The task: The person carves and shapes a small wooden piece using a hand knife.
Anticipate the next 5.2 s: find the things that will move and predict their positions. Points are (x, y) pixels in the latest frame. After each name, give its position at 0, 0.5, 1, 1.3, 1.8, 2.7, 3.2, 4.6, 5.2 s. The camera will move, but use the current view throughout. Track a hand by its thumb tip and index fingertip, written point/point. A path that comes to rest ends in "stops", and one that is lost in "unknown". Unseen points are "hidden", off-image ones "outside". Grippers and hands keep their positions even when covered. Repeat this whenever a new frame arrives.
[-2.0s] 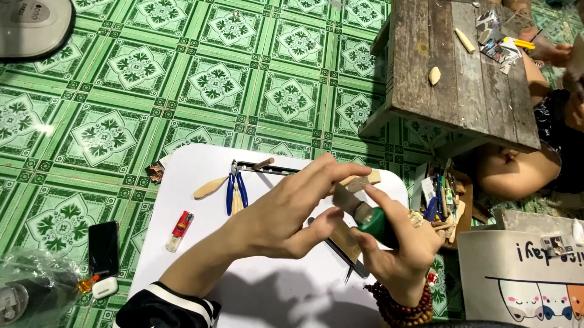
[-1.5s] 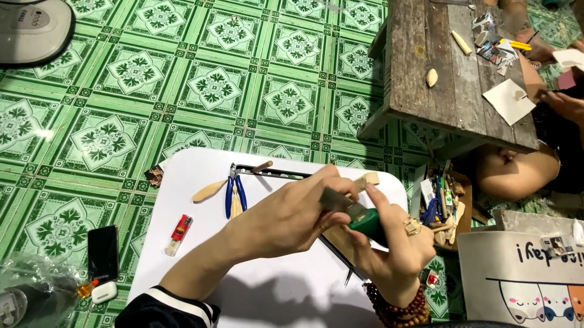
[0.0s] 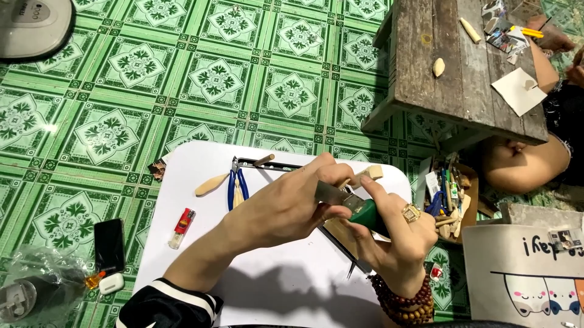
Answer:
green-handled utility knife: (357, 207) (354, 215) (356, 216) (358, 211) (377, 208) (358, 211) (355, 214) (359, 208) (357, 214)
small leaf-shaped wooden carving: hidden (337, 190) (339, 191) (343, 191) (330, 179) (343, 186) (340, 188) (345, 184) (346, 189)
left hand: (348, 212)/(348, 181) (347, 225)/(360, 173) (351, 223)/(360, 176) (350, 221)/(355, 183) (337, 192)/(350, 161) (340, 217)/(354, 169) (337, 219)/(352, 171) (347, 210)/(357, 168) (348, 217)/(356, 174)
right hand: (344, 212)/(365, 178) (340, 227)/(360, 188) (341, 226)/(364, 187) (344, 216)/(367, 181) (356, 217)/(381, 181) (342, 219)/(366, 179) stops

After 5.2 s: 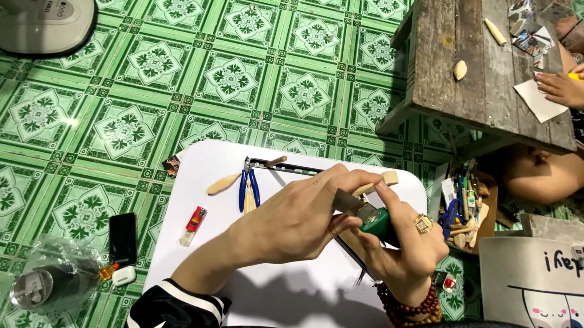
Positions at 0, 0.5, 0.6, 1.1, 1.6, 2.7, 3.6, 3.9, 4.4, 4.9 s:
green-handled utility knife: (370, 216) (367, 216) (367, 217) (371, 212) (364, 208) (369, 214) (364, 214) (364, 209) (379, 207) (365, 217)
small leaf-shaped wooden carving: (359, 190) (357, 190) (357, 190) (359, 188) (354, 183) (360, 189) (353, 188) (355, 186) (343, 189) (342, 194)
left hand: (360, 219)/(370, 175) (359, 221)/(370, 171) (359, 221)/(370, 171) (362, 217)/(371, 174) (360, 210)/(371, 167) (368, 224)/(378, 181) (363, 225)/(373, 179) (363, 222)/(362, 185) (360, 218)/(359, 179) (344, 232)/(347, 194)
right hand: (354, 220)/(382, 183) (351, 222)/(378, 186) (350, 222)/(377, 186) (355, 215)/(384, 180) (344, 212)/(373, 179) (349, 218)/(379, 182) (346, 220)/(374, 184) (347, 208)/(378, 177) (360, 215)/(388, 176) (355, 224)/(372, 183)

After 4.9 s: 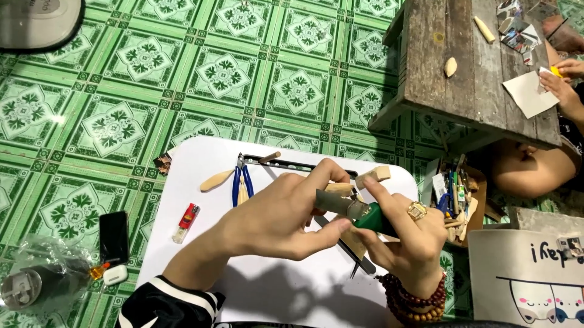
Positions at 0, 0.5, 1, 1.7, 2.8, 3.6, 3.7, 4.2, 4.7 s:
green-handled utility knife: (360, 212) (369, 205) (362, 207) (362, 213) (367, 208) (419, 190) (418, 189) (422, 175) (417, 185)
small leaf-shaped wooden carving: (338, 190) (347, 184) (347, 184) (350, 192) (357, 189) (340, 185) (335, 168) (322, 147) (326, 159)
left hand: (340, 227)/(342, 189) (355, 212)/(348, 189) (344, 218)/(352, 183) (351, 222)/(353, 198) (357, 215)/(363, 182) (344, 193)/(360, 172) (337, 175)/(357, 160) (317, 162)/(351, 125) (325, 172)/(341, 140)
right hand: (351, 220)/(368, 179) (358, 205)/(384, 171) (348, 212)/(373, 175) (350, 215)/(374, 179) (348, 206)/(376, 176) (395, 193)/(423, 164) (397, 193)/(422, 162) (401, 185)/(433, 148) (397, 200)/(422, 158)

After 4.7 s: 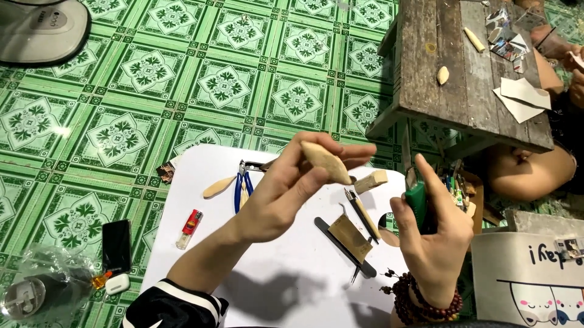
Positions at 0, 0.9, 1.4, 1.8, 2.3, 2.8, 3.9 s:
green-handled utility knife: (413, 187) (383, 220) (361, 215) (363, 204) (361, 205) (356, 209) (357, 204)
small leaf-shaped wooden carving: (326, 162) (328, 180) (344, 185) (349, 183) (347, 185) (342, 183) (348, 182)
left hand: (325, 174)/(339, 143) (329, 183)/(342, 192) (342, 218)/(358, 158) (356, 204)/(359, 173) (356, 211)/(358, 176) (352, 218)/(359, 157) (354, 208)/(351, 181)
right hand: (394, 201)/(418, 160) (369, 234)/(384, 190) (351, 223)/(366, 183) (354, 212)/(372, 177) (350, 207)/(374, 176) (348, 217)/(366, 179) (345, 207)/(372, 175)

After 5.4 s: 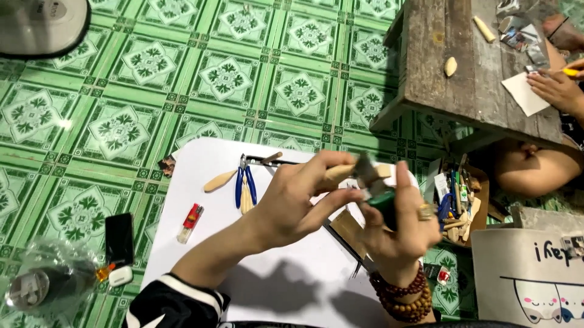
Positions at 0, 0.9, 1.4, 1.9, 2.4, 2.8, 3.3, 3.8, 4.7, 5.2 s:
green-handled utility knife: (377, 190) (360, 199) (357, 203) (357, 202) (356, 206) (355, 206) (357, 208) (357, 204) (389, 182) (419, 184)
small leaf-shaped wooden carving: (338, 172) (340, 179) (337, 169) (346, 176) (344, 177) (350, 181) (351, 181) (348, 179) (322, 159) (329, 177)
left hand: (355, 196)/(357, 162) (351, 202)/(344, 171) (339, 210)/(357, 153) (354, 205)/(352, 160) (354, 213)/(353, 148) (352, 216)/(363, 158) (355, 219)/(362, 157) (356, 211)/(363, 159) (329, 173)/(335, 141) (330, 197)/(318, 160)
right hand: (369, 193)/(402, 163) (352, 201)/(373, 167) (350, 214)/(362, 172) (347, 202)/(370, 171) (344, 210)/(365, 176) (346, 212)/(364, 177) (347, 215)/(367, 179) (344, 207)/(367, 174) (378, 197)/(386, 158) (421, 203)/(406, 163)

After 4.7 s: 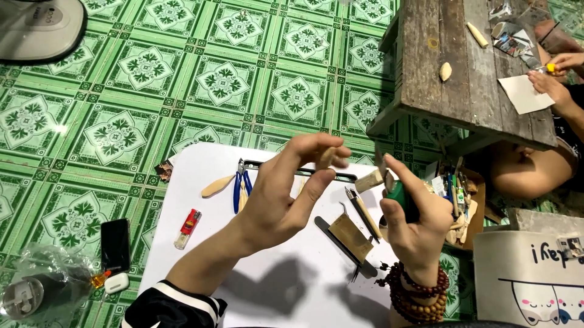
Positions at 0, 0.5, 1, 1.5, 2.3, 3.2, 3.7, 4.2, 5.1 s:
green-handled utility knife: (391, 183) (421, 185) (417, 225) (421, 226) (423, 224) (364, 198) (376, 194) (394, 199) (365, 210)
small leaf-shaped wooden carving: (326, 159) (333, 178) (347, 200) (357, 210) (357, 211) (336, 170) (332, 185) (346, 173) (337, 161)
left hand: (333, 174)/(339, 142) (334, 198)/(322, 160) (347, 225)/(335, 185) (353, 230)/(367, 200) (352, 227)/(350, 202) (329, 197)/(359, 155) (347, 196)/(356, 176) (339, 182)/(363, 160) (330, 181)/(325, 148)
right hand: (380, 198)/(388, 159) (424, 204)/(408, 164) (369, 232)/(378, 203) (373, 228)/(384, 204) (378, 221)/(386, 207) (351, 206)/(370, 171) (366, 195)/(390, 169) (377, 207)/(398, 171) (351, 226)/(362, 184)

